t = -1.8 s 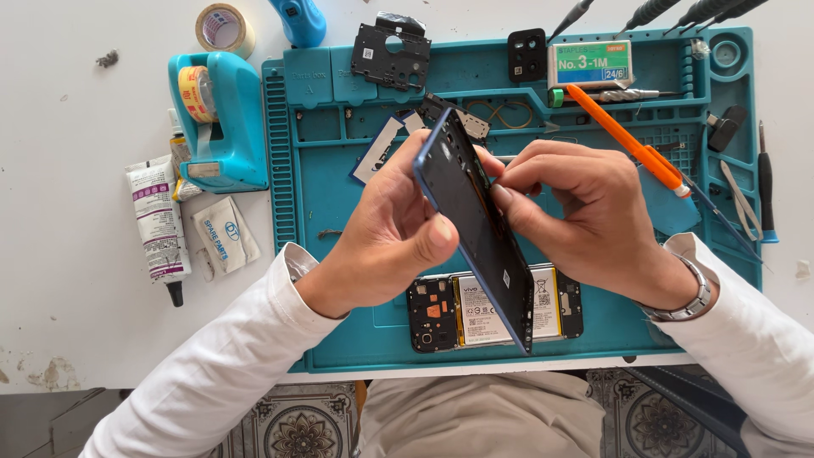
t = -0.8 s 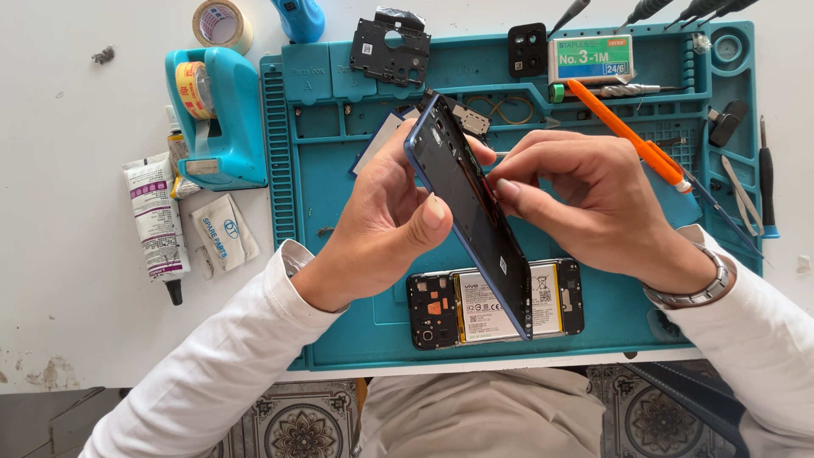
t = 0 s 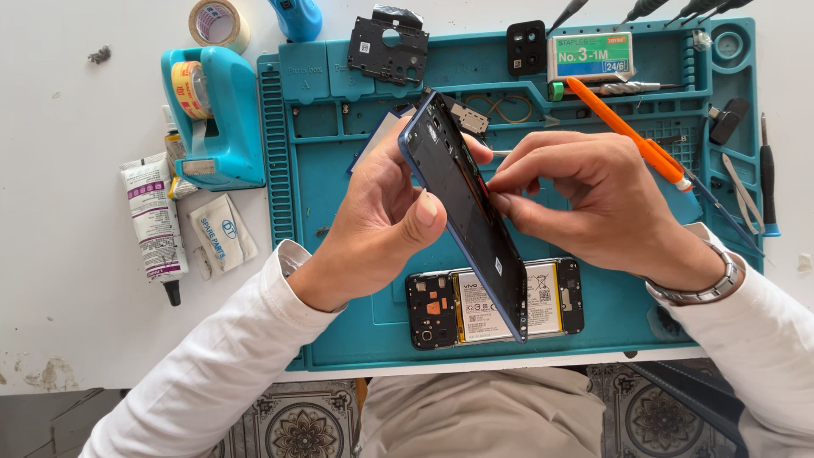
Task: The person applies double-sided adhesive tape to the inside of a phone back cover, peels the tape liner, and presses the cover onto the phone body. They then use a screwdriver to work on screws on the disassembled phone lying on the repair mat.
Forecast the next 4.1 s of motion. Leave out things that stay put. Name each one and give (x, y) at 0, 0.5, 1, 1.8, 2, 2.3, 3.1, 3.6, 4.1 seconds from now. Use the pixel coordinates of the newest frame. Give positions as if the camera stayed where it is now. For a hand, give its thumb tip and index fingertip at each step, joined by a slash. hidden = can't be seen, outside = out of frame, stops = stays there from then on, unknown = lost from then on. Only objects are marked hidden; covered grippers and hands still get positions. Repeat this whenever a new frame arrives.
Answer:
black phone back cover with blue rim: (464, 211) (463, 211) (462, 211) (468, 215) (469, 214) (463, 202) (466, 132) (469, 150) (468, 152)
dark grey precision screwdriver: hidden hidden hidden hidden hidden hidden hidden (647, 245) (606, 219)
left hand: (432, 214)/(471, 159) (433, 212)/(469, 154) (431, 212)/(460, 143) (438, 219)/(474, 156) (443, 220)/(474, 156) (433, 212)/(466, 142) (444, 197)/(389, 54) (460, 208)/(449, 134) (450, 173)/(430, 131)
right hand: (506, 207)/(494, 191) (506, 207)/(491, 195) (512, 205)/(490, 190) (504, 207)/(495, 197) (507, 202)/(495, 193) (503, 187)/(489, 163) (494, 205)/(533, 73) (636, 116)/(649, 143) (607, 230)/(606, 213)

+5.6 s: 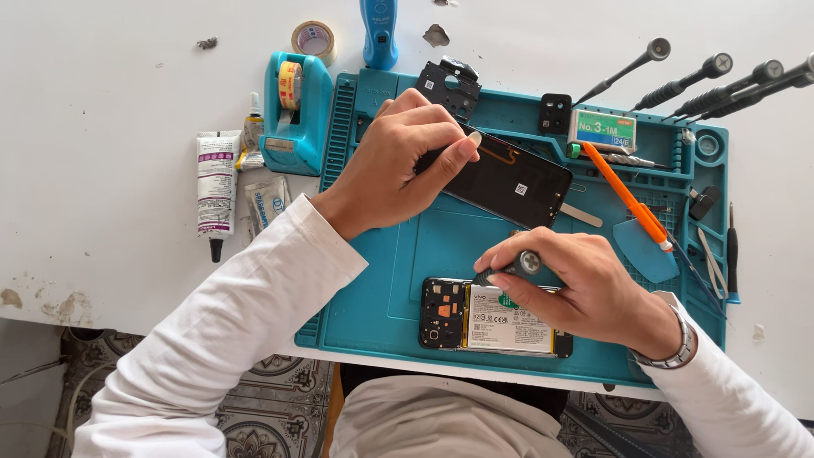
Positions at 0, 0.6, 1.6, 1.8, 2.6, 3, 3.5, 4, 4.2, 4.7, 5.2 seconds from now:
dark grey precision screwdriver: (509, 267) hidden (498, 292) (498, 293) (515, 284) (526, 279) (512, 277) (485, 279) (484, 276) (486, 271) (487, 267)
left hand: (475, 152)/(469, 161) (475, 148)/(470, 161) (477, 315)/(495, 297) (470, 319)/(488, 286) (440, 349)/(432, 272) (461, 316)/(489, 267) (463, 280)/(474, 265) (462, 269)/(480, 257) (464, 272)/(481, 257) (467, 269)/(472, 252) (469, 264)/(476, 249)
right hand: (501, 282)/(500, 263) (465, 301)/(502, 297) (513, 327)/(516, 300) (520, 334)/(548, 317) (492, 343)/(547, 330) (518, 319)/(564, 301) (504, 313)/(530, 281) (477, 308)/(492, 279) (477, 306)/(494, 279) (474, 300)/(492, 273) (479, 299)/(492, 267)

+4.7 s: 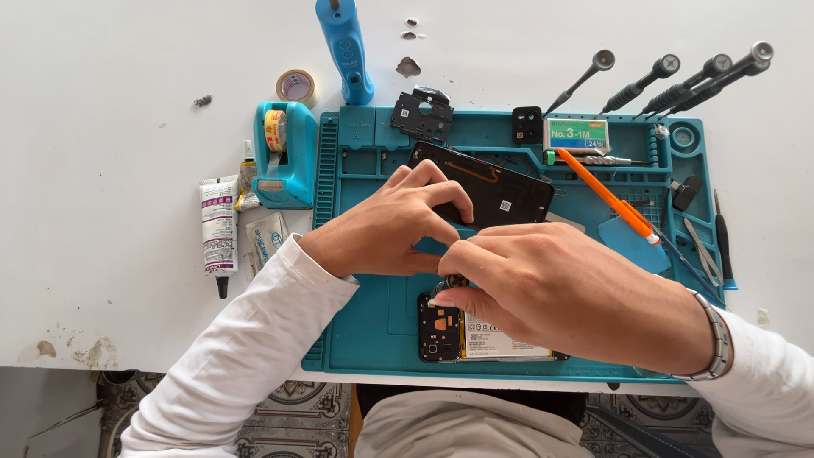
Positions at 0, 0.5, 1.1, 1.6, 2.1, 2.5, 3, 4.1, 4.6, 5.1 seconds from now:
dark grey precision screwdriver: (449, 284) (451, 280) (443, 284) (450, 293) (443, 323) (445, 312) (442, 312) (572, 337) hidden hidden
left hand: (447, 283)/(450, 266) (450, 277)/(454, 263) (445, 273)/(449, 262) (421, 320)/(467, 297) (422, 337)/(426, 302) (399, 347)/(439, 284) (406, 345)/(387, 272) (435, 283)/(442, 265) (440, 239)/(400, 249) (431, 290)/(430, 277)
right hand: (441, 311)/(458, 284) (447, 310)/(459, 279) (440, 308)/(459, 284) (433, 318)/(452, 272) (428, 360)/(470, 334) (431, 342)/(464, 318) (428, 341)/(468, 322) (593, 354)/(579, 315) outside/(794, 439) unknown

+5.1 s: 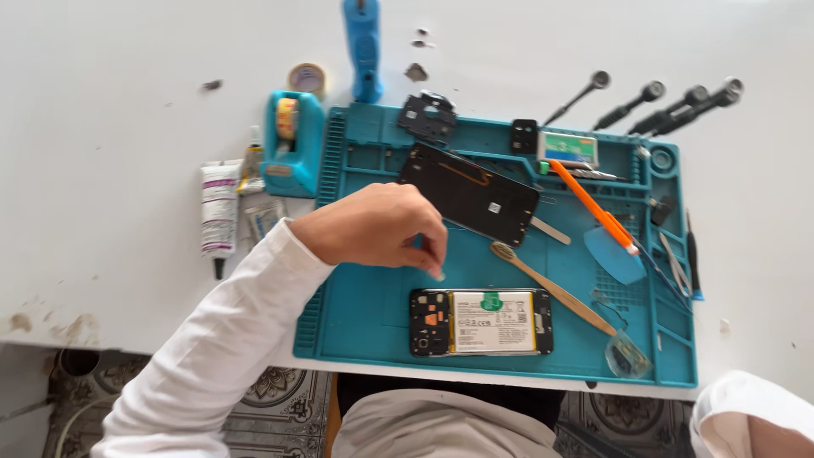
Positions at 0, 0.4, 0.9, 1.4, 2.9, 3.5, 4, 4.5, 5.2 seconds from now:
dark grey precision screwdriver: hidden hidden hidden (642, 356) (440, 311) (439, 313) (437, 315) (429, 316) (417, 319)
left hand: (435, 277)/(433, 265) (461, 241)/(432, 238) (449, 202)/(414, 204) (427, 183)/(394, 193) (428, 189)/(393, 198) (430, 188)/(395, 197) (431, 187)/(396, 197) (431, 190)/(395, 198) (436, 193)/(403, 202)

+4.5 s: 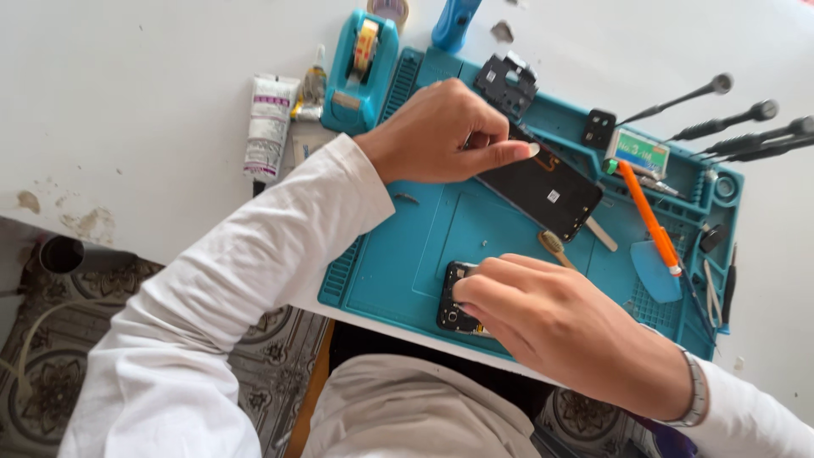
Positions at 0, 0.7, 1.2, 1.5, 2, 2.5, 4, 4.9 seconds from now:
dark grey precision screwdriver: (492, 292) (481, 291) (497, 286) (507, 283) (526, 277) (593, 222) hidden (562, 281)
left hand: (526, 158)/(474, 160) (531, 163)/(482, 166) (540, 161)/(494, 163) (547, 160)/(502, 162) (552, 157)/(519, 169) (531, 239)/(536, 233) (524, 244)/(503, 221) (510, 261)/(515, 225)
right hand: (462, 318)/(474, 301) (472, 323)/(503, 292) (490, 329)/(521, 286) (504, 311)/(529, 278) (528, 301)/(569, 286) (579, 243)/(625, 244) (525, 322)/(575, 317) (552, 296)/(591, 284)

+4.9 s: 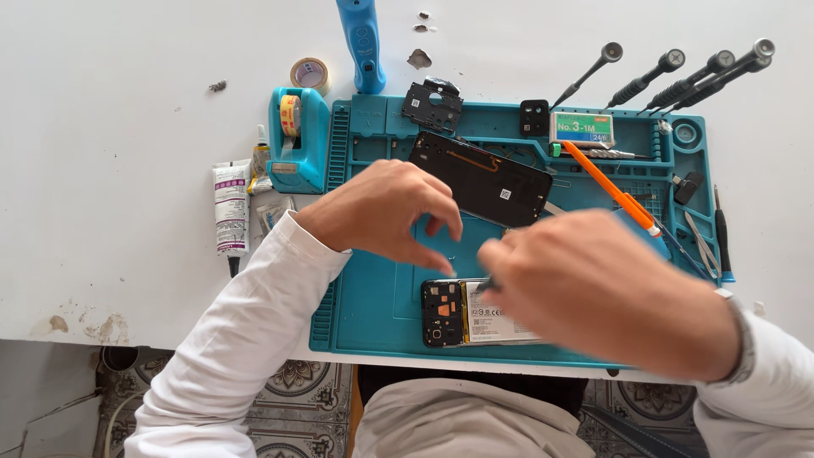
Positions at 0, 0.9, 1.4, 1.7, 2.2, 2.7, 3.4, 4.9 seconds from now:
left hand: (446, 276)/(445, 241) (458, 264)/(454, 245) (462, 253)/(456, 237) (465, 253)/(457, 236) (464, 251)/(456, 232) (464, 250)/(454, 231) (449, 275)/(461, 252) (449, 268)/(444, 254)
right hand: (484, 302)/(517, 281) (477, 345)/(507, 324) (473, 348)/(535, 334) (483, 363)/(498, 343) (495, 356)/(501, 351) (477, 368)/(493, 324) (497, 315)/(523, 302) (457, 359)/(485, 358)

